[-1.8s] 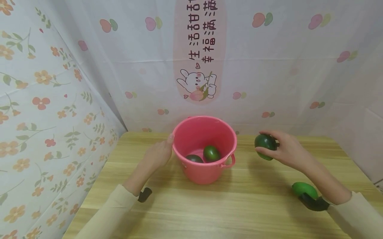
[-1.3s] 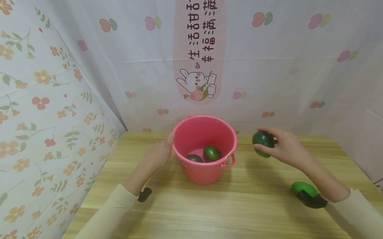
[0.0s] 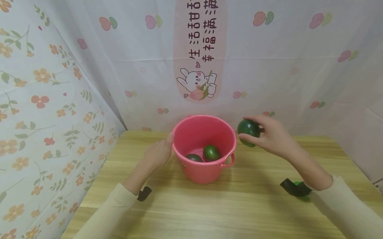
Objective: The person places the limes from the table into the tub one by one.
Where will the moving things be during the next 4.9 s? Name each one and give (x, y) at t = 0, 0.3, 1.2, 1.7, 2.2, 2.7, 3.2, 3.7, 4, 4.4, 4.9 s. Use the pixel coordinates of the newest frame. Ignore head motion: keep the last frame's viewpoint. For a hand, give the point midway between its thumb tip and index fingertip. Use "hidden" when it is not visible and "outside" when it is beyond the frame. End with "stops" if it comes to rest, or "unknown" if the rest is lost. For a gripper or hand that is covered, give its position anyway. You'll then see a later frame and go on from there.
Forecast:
dark green round lime: (249, 132) (245, 130) (229, 126) (221, 128) hidden hidden hidden hidden hidden hidden hidden
right hand: (244, 130) (241, 128) (224, 125) (214, 128) (215, 128) (222, 129) (233, 132) (239, 134) (243, 135) (250, 137) (259, 139)

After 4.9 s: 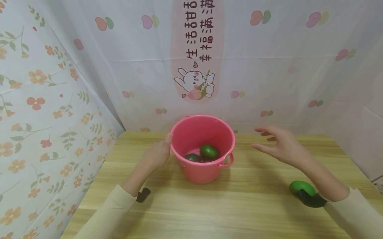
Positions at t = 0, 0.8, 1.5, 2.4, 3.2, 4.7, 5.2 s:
bright green oval lime: (302, 188) (302, 188) (302, 188) (302, 188) (302, 188) (298, 181) (292, 175)
right hand: (257, 139) (267, 142) (277, 147) (284, 155) (289, 171) (291, 185) (284, 176)

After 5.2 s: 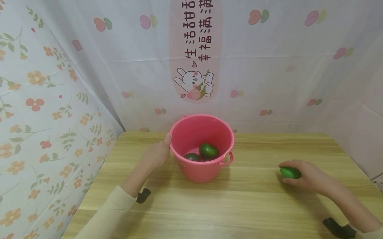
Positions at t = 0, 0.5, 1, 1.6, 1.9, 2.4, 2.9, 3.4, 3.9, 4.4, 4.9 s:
bright green oval lime: (291, 173) (288, 170) (282, 166) (273, 163) (270, 161) (267, 159) (264, 156) (261, 152) (258, 149) (255, 145) (251, 138)
right hand: (284, 175) (280, 170) (274, 167) (267, 163) (263, 161) (260, 159) (258, 156) (254, 153) (251, 150) (248, 146) (243, 139)

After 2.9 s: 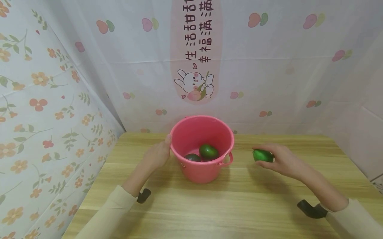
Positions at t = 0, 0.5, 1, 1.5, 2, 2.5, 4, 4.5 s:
bright green oval lime: (263, 156) (260, 152) (257, 149) (253, 145) (249, 138) (243, 133) (200, 149) (200, 149)
right hand: (257, 157) (254, 154) (251, 151) (247, 147) (242, 140) (236, 137) (209, 135) unknown

